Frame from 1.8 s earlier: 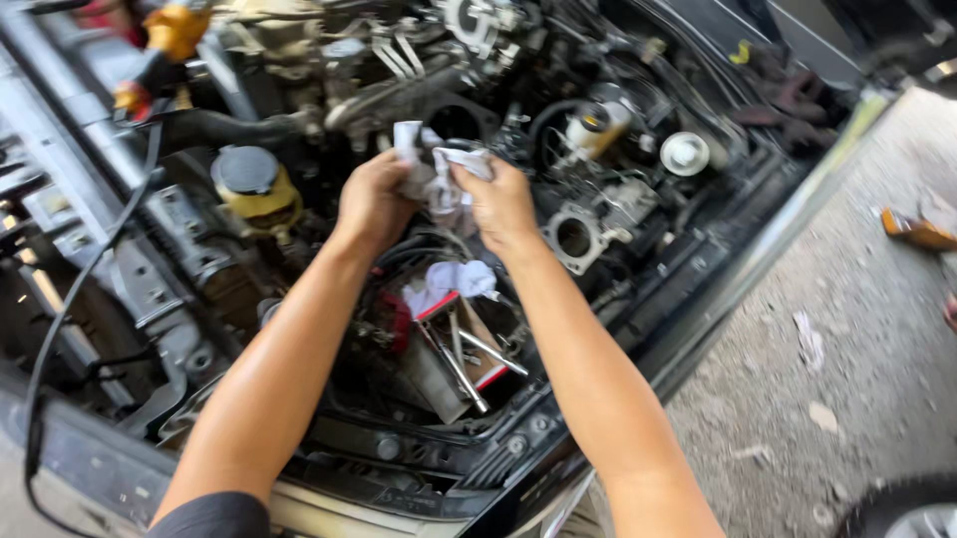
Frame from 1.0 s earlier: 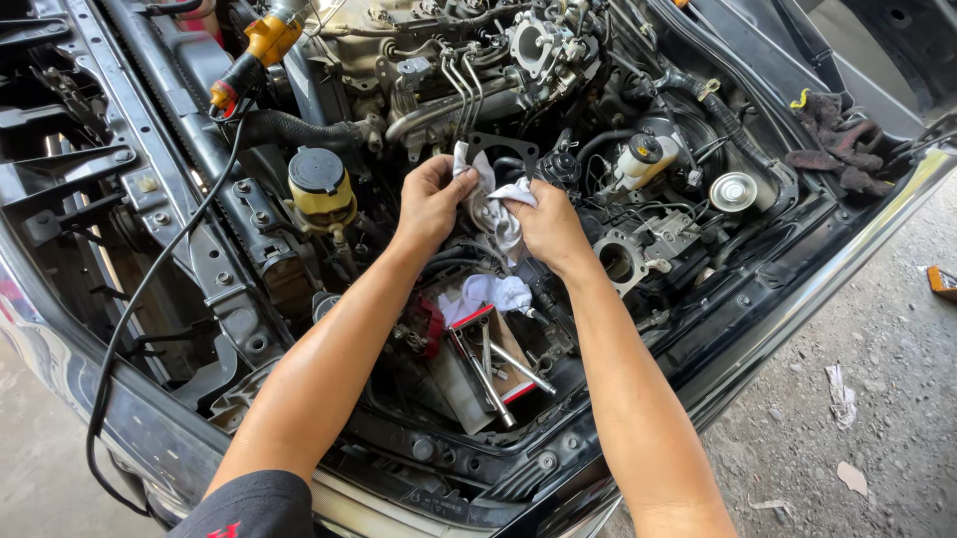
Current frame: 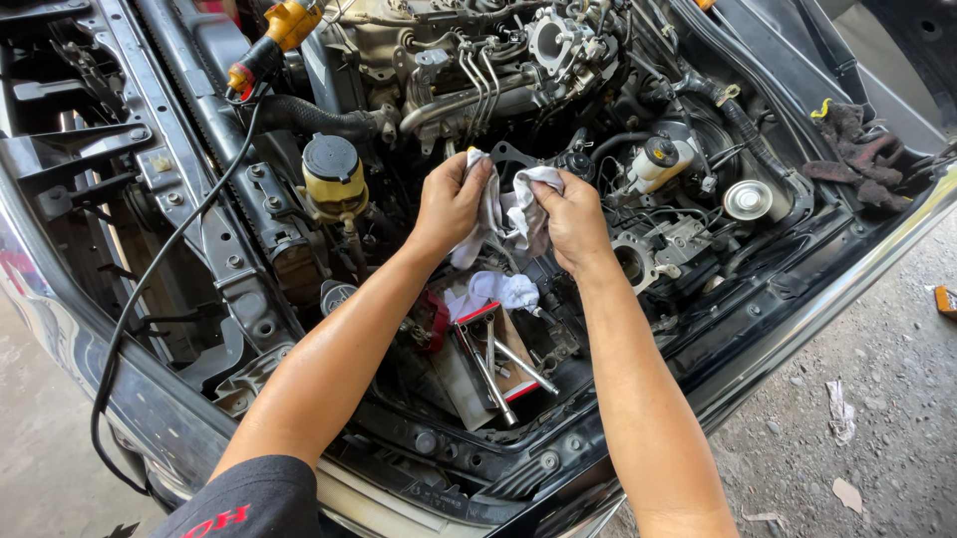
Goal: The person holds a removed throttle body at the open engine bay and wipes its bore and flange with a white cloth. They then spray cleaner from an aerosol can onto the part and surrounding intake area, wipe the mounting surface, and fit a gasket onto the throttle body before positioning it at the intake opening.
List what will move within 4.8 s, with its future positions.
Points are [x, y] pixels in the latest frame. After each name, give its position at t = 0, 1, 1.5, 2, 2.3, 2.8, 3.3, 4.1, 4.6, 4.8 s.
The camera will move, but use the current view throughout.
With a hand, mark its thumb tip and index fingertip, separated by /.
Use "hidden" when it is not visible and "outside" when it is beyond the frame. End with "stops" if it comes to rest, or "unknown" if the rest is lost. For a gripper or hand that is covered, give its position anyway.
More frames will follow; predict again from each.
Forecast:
stained white cloth: [505, 214] [501, 211] [506, 207] [503, 212] [508, 203] [489, 276] [491, 252] [488, 228] [451, 210] [451, 210]
dark metal throttle body gasket: [511, 169] [479, 168] [499, 200] [496, 200] [496, 192] [499, 182] [543, 192] [539, 180] [605, 180] [518, 176]
left hand: [488, 164]/[489, 172] [452, 135]/[462, 138] [488, 169]/[488, 175] [487, 161]/[491, 171] [476, 153]/[483, 153] [470, 149]/[479, 156] [510, 181]/[514, 186] [507, 196]/[506, 196] [562, 287]/[547, 260] [515, 176]/[529, 202]
right hand: [533, 181]/[523, 177] [535, 182]/[536, 177] [518, 188]/[520, 191] [517, 183]/[514, 194] [526, 185]/[521, 190] [525, 313]/[522, 274] [564, 179]/[554, 200] [544, 201]/[539, 199] [611, 157]/[607, 158] [524, 160]/[519, 165]

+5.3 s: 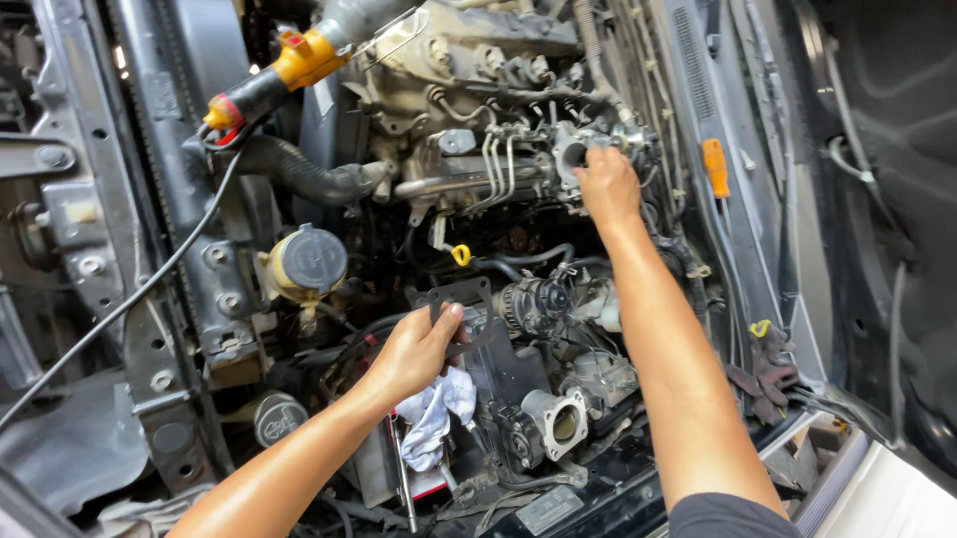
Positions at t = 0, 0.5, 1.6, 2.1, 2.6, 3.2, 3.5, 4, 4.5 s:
right hand: [572, 172]/[589, 160] [574, 174]/[586, 161] [580, 172]/[588, 164] [581, 176]/[580, 177] [580, 179]/[576, 180] [579, 177]/[583, 179] [586, 169]/[586, 165] [583, 176]/[587, 177] [583, 178]/[575, 175]

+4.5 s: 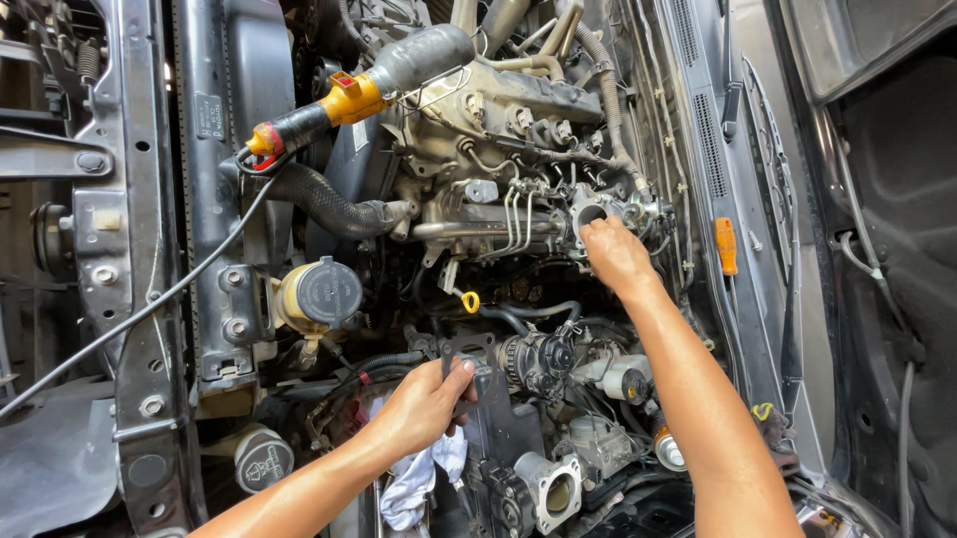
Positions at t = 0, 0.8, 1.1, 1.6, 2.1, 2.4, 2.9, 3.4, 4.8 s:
dark metal throttle body gasket: [468, 366] [468, 363] [465, 361] [472, 356] [471, 342] [470, 343] [473, 345] hidden [458, 357]
right hand: [596, 241]/[588, 238] [588, 201]/[598, 192] [583, 203]/[594, 192] [584, 199]/[591, 194] [593, 196]/[596, 194] [589, 199]/[595, 193] [599, 192]/[597, 193] [589, 193]/[601, 187] unknown

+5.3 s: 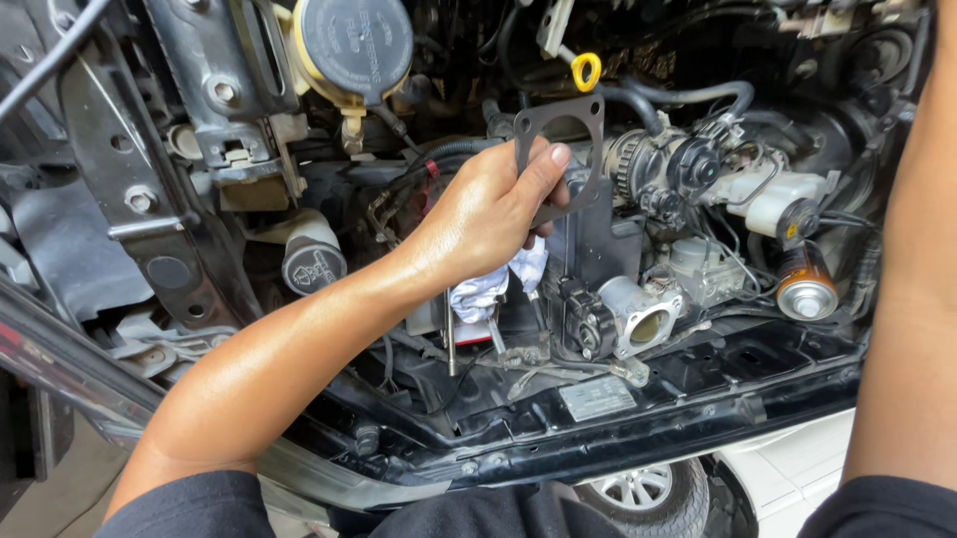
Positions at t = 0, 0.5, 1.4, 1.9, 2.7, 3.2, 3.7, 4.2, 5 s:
stained white cloth: [478, 293] [478, 293] [478, 293] [495, 247] [497, 272] [484, 293] [489, 244] [479, 258] [487, 274]
dark metal throttle body gasket: [559, 149] [559, 148] [563, 143] [515, 181] [502, 185] [511, 200] hidden hidden [572, 222]
left hand: [562, 151]/[551, 201] [563, 142]/[554, 188] [566, 149]/[553, 190] [510, 217]/[501, 196] [507, 228]/[499, 218] [487, 229]/[493, 213] [476, 189]/[487, 183] [476, 192]/[486, 186] [542, 251]/[534, 222]

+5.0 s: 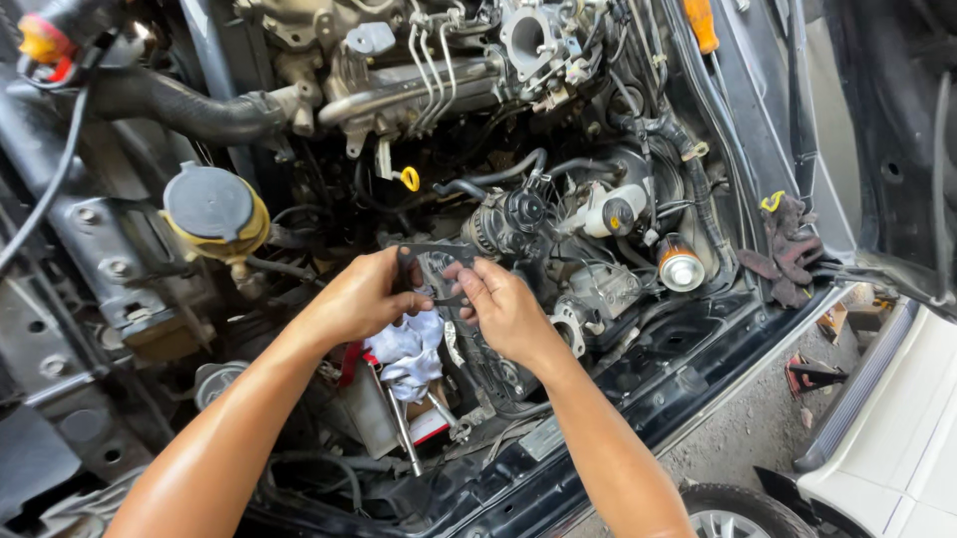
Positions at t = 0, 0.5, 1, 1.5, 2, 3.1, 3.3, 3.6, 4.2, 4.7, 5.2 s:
dark metal throttle body gasket: [440, 273] [445, 266] [430, 291] [433, 297] [461, 277] [448, 248] [442, 256] [451, 258] [439, 273] [430, 300] [422, 288]
left hand: [428, 306]/[413, 287] [416, 265]/[412, 294] [426, 263]/[417, 269] [423, 258]/[415, 276] [431, 276]/[425, 273] [406, 236]/[409, 249] [411, 242]/[412, 244] [418, 247]/[414, 251] [412, 263]/[409, 273] [405, 278]/[406, 270] [403, 257]/[397, 258]
right hand: [463, 278]/[451, 277] [478, 263]/[472, 271] [465, 280]/[467, 277] [462, 278]/[469, 293] [490, 256]/[485, 262] [483, 264]/[481, 265] [458, 294]/[460, 294] [469, 276]/[465, 274] [469, 289]/[483, 259] [464, 292]/[472, 289] [464, 304]/[471, 300]

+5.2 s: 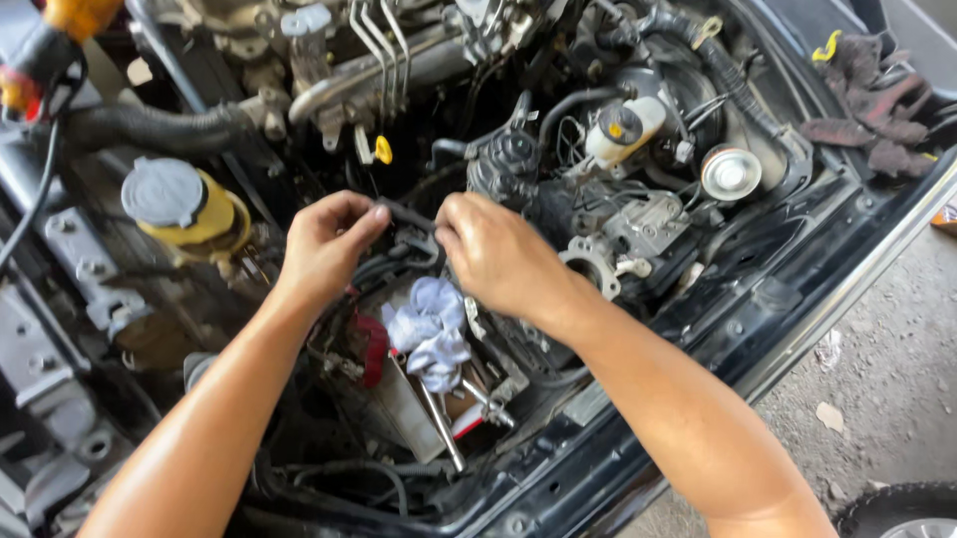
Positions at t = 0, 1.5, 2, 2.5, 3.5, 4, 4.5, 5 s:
dark metal throttle body gasket: [404, 236] [339, 201] [353, 204] hidden hidden hidden hidden hidden
silver sealant tube: hidden outside outside [415, 183] [444, 221] [440, 227] [451, 212] [435, 209]
left hand: [385, 215]/[385, 221] [320, 171]/[326, 179] [336, 153]/[359, 201] [412, 196]/[407, 177] [431, 232]/[423, 198] [438, 231]/[420, 217] [441, 231]/[422, 217] [427, 223]/[418, 205]
right hand: [439, 232]/[448, 227] outside [885, 389]/[895, 394] [430, 216]/[423, 185] [445, 234]/[448, 229] [445, 221]/[438, 205] [456, 207]/[453, 201] [442, 239]/[432, 180]

